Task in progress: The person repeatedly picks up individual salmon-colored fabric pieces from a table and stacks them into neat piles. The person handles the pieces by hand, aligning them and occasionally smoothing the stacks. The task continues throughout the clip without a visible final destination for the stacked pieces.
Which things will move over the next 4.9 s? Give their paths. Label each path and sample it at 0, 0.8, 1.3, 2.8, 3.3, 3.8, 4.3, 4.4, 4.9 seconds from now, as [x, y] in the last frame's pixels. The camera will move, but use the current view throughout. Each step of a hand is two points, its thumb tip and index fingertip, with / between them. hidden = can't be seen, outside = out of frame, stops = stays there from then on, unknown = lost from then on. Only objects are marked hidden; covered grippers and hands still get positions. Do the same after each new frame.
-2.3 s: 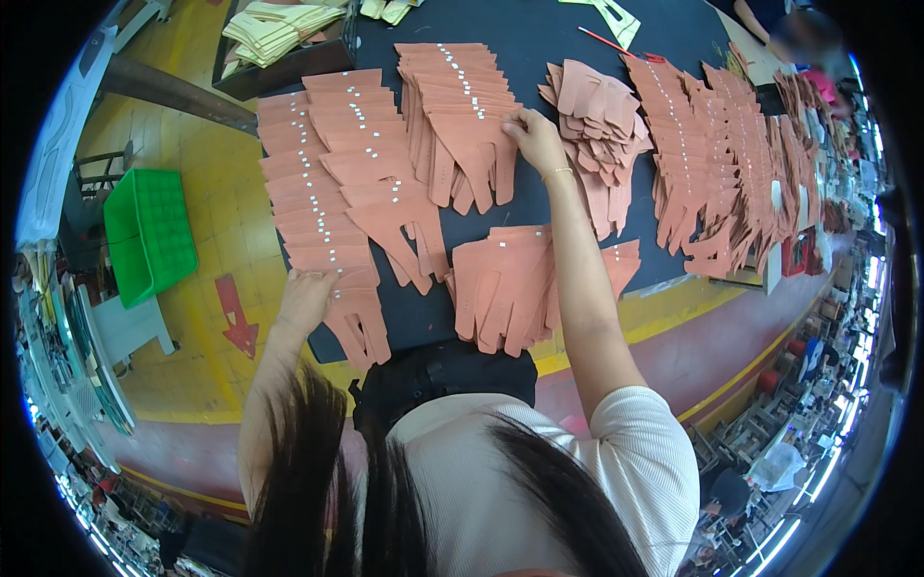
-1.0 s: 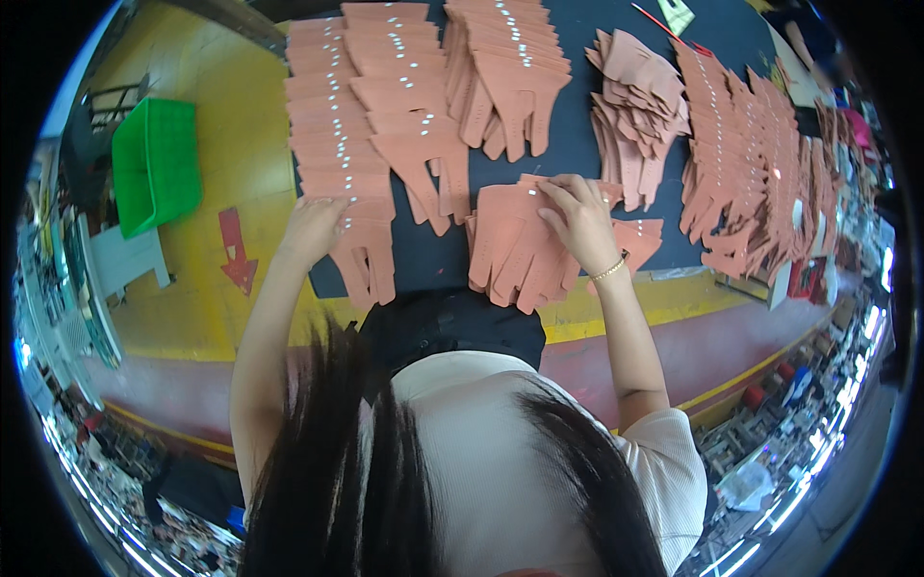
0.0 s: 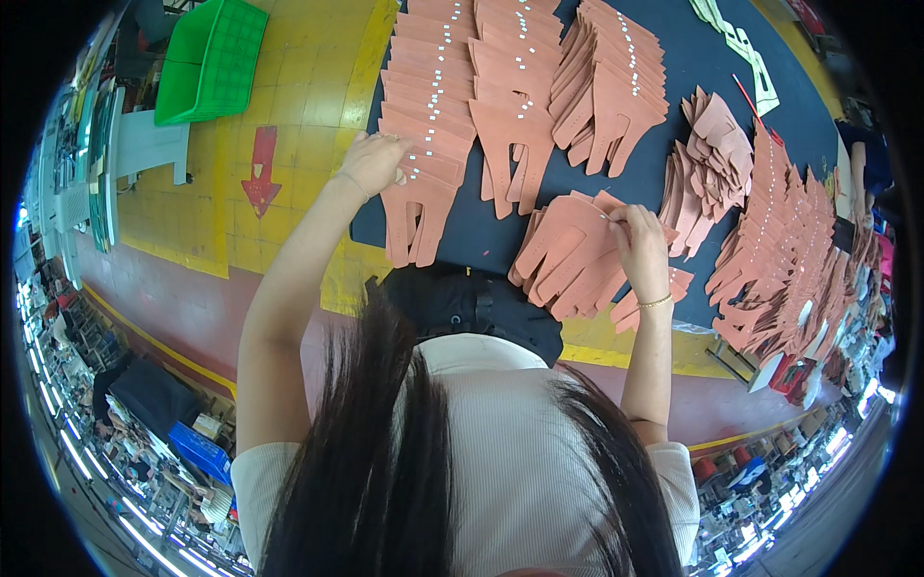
salmon fabric piece: [585, 228] [581, 221] [592, 134] [610, 120] [618, 118] stops
left hand: [397, 179]/[400, 155] [395, 178]/[399, 153] [391, 181]/[395, 157] [398, 182]/[400, 158] [396, 180]/[404, 146] [396, 180]/[411, 119] [398, 181]/[421, 110] [399, 182]/[421, 109] [399, 181]/[432, 99]
right hand: [616, 225]/[619, 219] [620, 217]/[617, 209] [635, 141]/[633, 132] [642, 115]/[647, 110] [604, 95]/[614, 80] [445, 248]/[426, 225] [458, 218]/[437, 191] [456, 208]/[438, 183] [463, 189]/[443, 165]

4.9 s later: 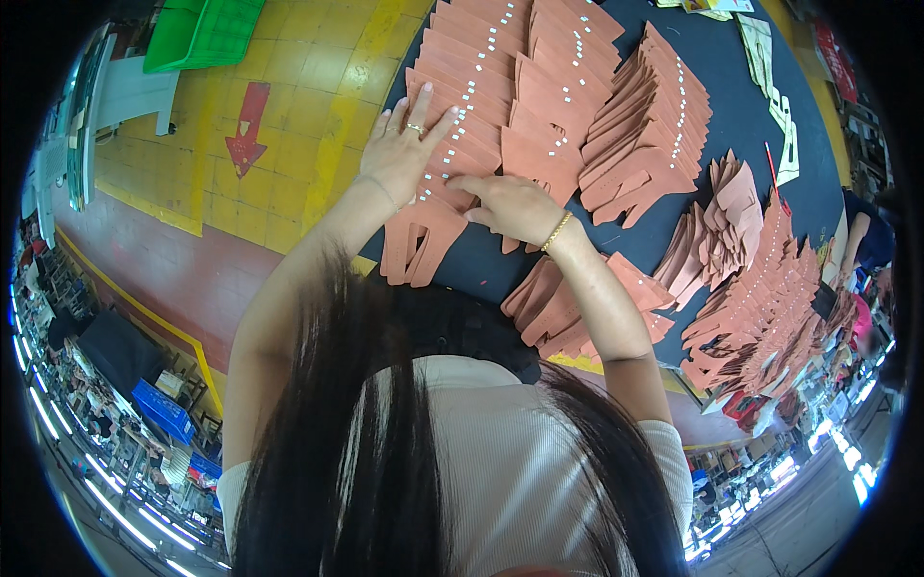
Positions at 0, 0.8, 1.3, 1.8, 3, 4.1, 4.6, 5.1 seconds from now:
salmon fabric piece: hidden hidden hidden [452, 172] outside [659, 171] [660, 172] [681, 198]
right hand: [474, 218]/[456, 185] [471, 213]/[458, 181] [467, 208]/[455, 185] [461, 206]/[454, 187] [648, 16]/[653, 5] [665, 169]/[669, 167] [664, 167]/[667, 166] [682, 189]/[690, 188]

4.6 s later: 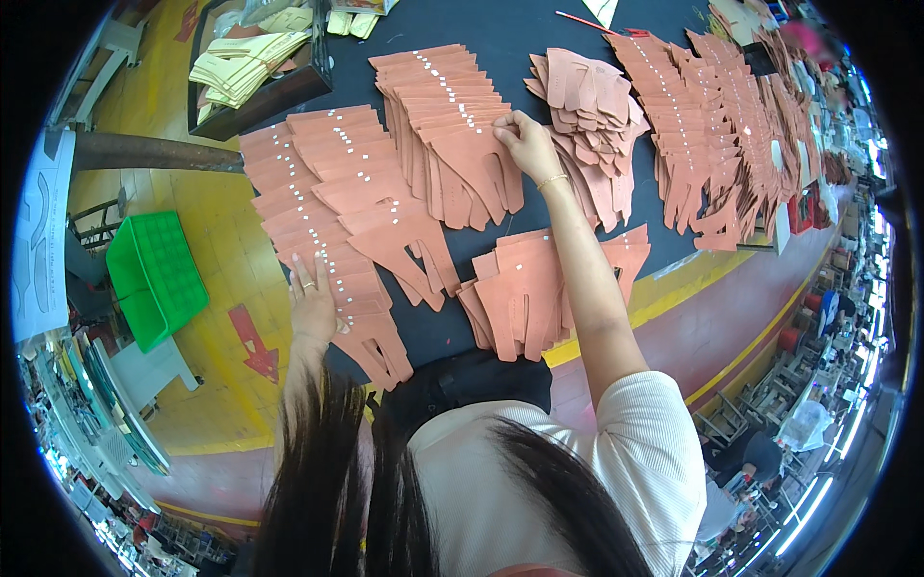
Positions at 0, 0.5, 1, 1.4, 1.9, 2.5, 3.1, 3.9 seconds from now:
salmon fabric piece: [517, 286] [517, 286] [520, 287] [500, 246] [492, 244] [548, 316] [535, 285] [535, 285]
salmon fabric piece: hidden hidden hidden [508, 200] [493, 199] [500, 205] [483, 165] [476, 156]
right hand: [496, 131]/[501, 126] [514, 134]/[520, 125] [533, 269]/[539, 253] [513, 221]/[518, 216] [521, 227]/[525, 217] [570, 299]/[570, 281] [506, 156]/[507, 144] [496, 135]/[500, 127]

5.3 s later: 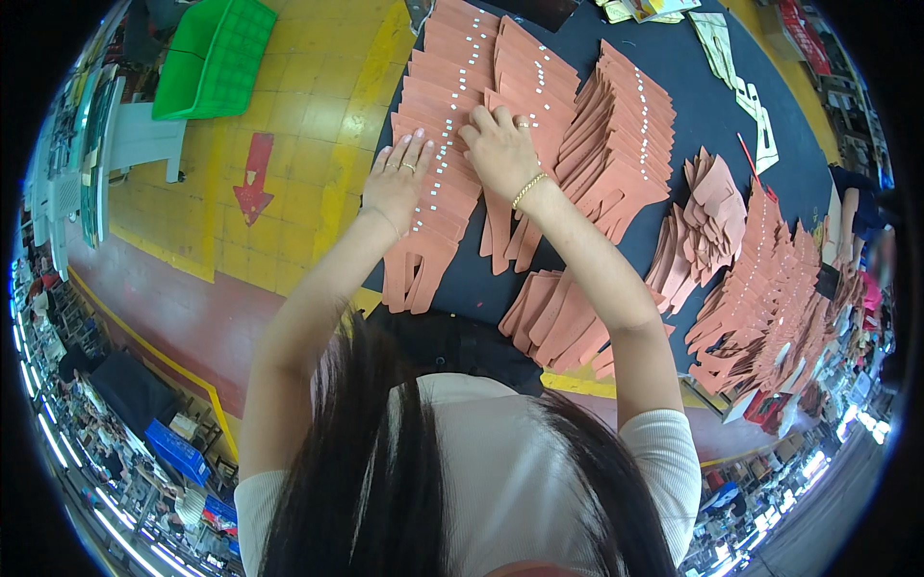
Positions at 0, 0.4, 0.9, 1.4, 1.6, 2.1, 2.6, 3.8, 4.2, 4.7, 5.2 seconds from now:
right hand: [471, 156]/[468, 134] [463, 137]/[471, 106] [463, 136]/[471, 104] [467, 138]/[472, 111] [475, 137]/[469, 112] [489, 156]/[466, 136] [490, 170]/[463, 150] [472, 202]/[457, 171] stops

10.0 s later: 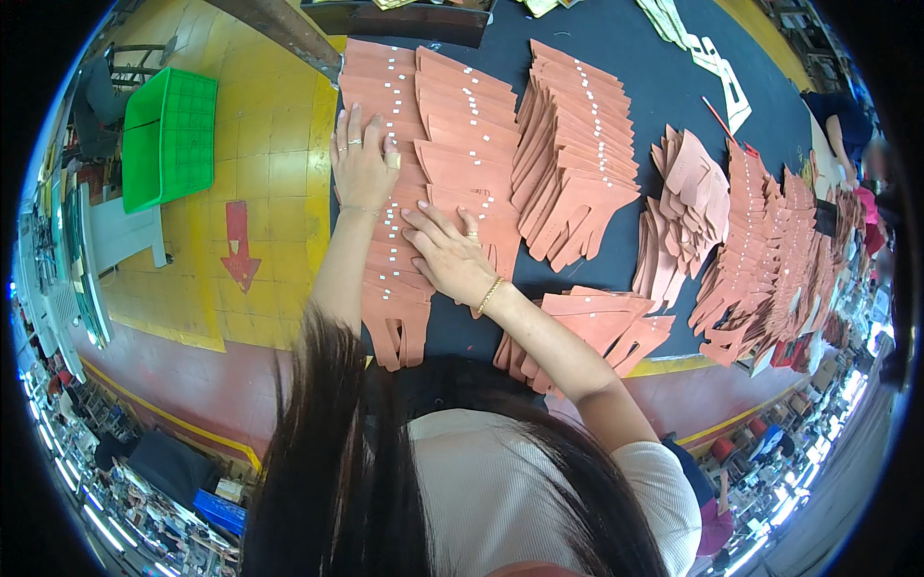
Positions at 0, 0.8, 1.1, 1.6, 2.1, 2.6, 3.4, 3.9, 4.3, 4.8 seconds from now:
salmon fabric piece: hidden hidden hidden hidden hidden [459, 111] [510, 52] [568, 214] [569, 210] [576, 196]
left hand: [387, 140]/[379, 117] [384, 140]/[373, 117] [382, 141]/[372, 116] [381, 143]/[370, 116] [377, 144]/[367, 116] [438, 150]/[434, 112] [435, 146]/[431, 121] [432, 140]/[426, 116] stops
right hand: [419, 261]/[408, 232] [413, 264]/[419, 213] [425, 254]/[451, 199] [421, 251]/[447, 196] [436, 213]/[447, 183] [471, 128]/[472, 120] [556, 80]/[555, 65] [595, 209]/[588, 200] [604, 207]/[612, 183] [610, 188]/[618, 164]

